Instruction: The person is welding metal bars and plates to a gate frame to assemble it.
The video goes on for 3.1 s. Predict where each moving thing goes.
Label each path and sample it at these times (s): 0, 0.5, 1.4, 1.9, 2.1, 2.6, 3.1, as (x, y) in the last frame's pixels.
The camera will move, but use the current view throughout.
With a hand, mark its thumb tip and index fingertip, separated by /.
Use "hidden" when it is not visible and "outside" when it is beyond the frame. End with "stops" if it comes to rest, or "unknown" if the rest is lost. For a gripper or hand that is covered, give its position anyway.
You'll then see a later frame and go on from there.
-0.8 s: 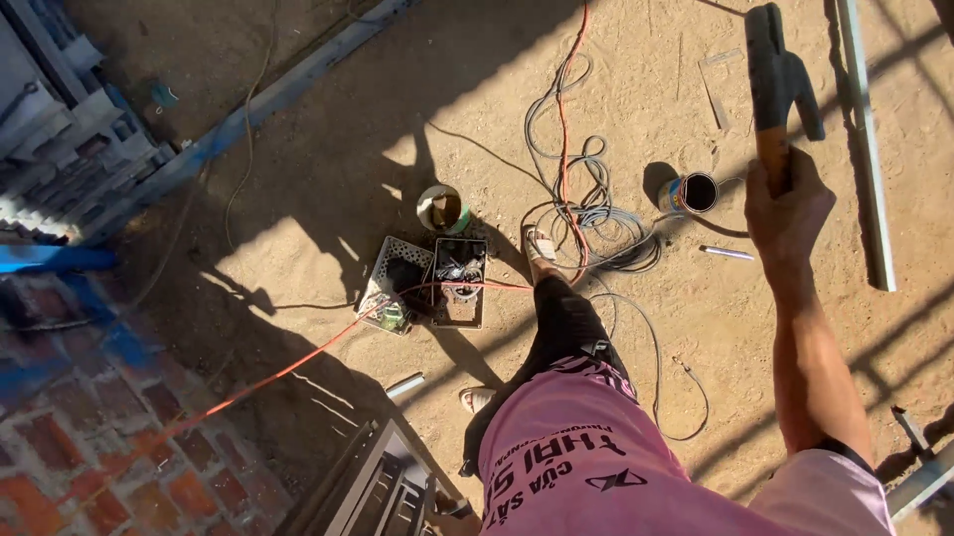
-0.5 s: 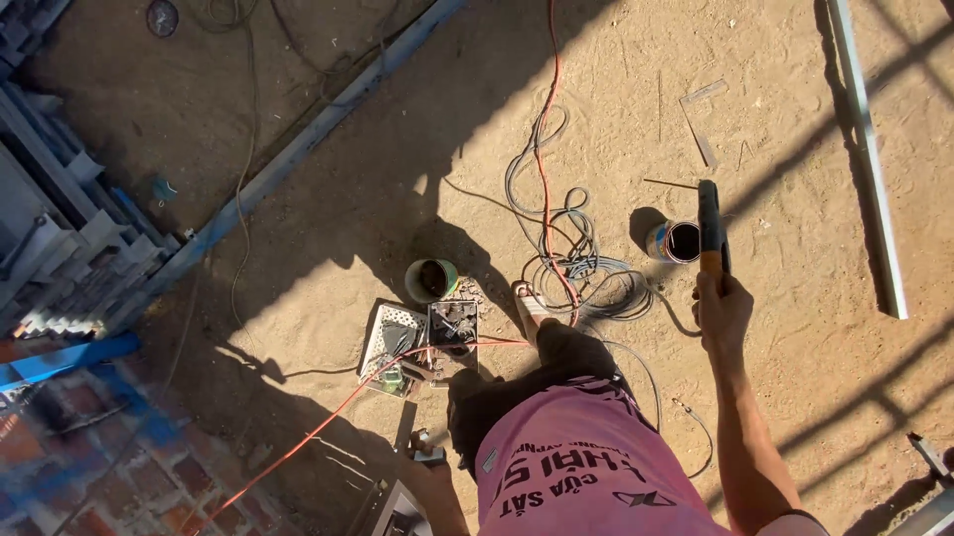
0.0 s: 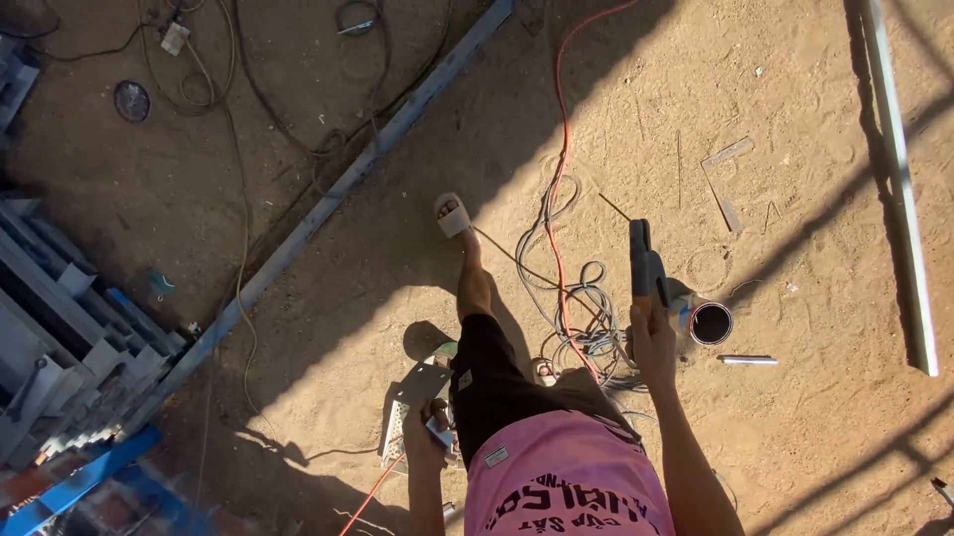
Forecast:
welding electrode holder with orange handle: (644, 271) (548, 53) stops
square metal plate with four holes: (438, 430) (467, 137) (463, 79) (496, 121) stops
left hand: (427, 396)/(431, 402) (465, 120)/(473, 133) (458, 73)/(456, 88) (483, 115)/(478, 121) (481, 119)/(476, 123) (442, 37)/(432, 36) outside
right hand: (633, 310)/(631, 309) (541, 71)/(539, 84) (525, 69)/(530, 82) (526, 70)/(531, 79) (527, 70)/(531, 82) (533, 66)/(536, 77) (536, 71)/(539, 86)

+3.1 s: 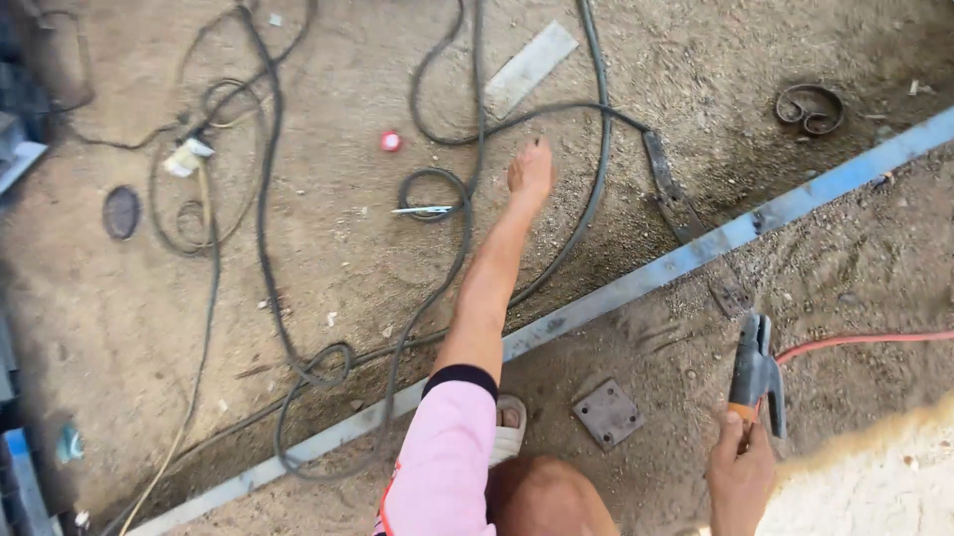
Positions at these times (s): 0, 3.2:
welding electrode holder with orange handle: (753, 374) outside
thick black welding cable: (270, 280) outside
left hand: (541, 149)/(538, 138) outside
right hand: (734, 414)/(728, 430) outside

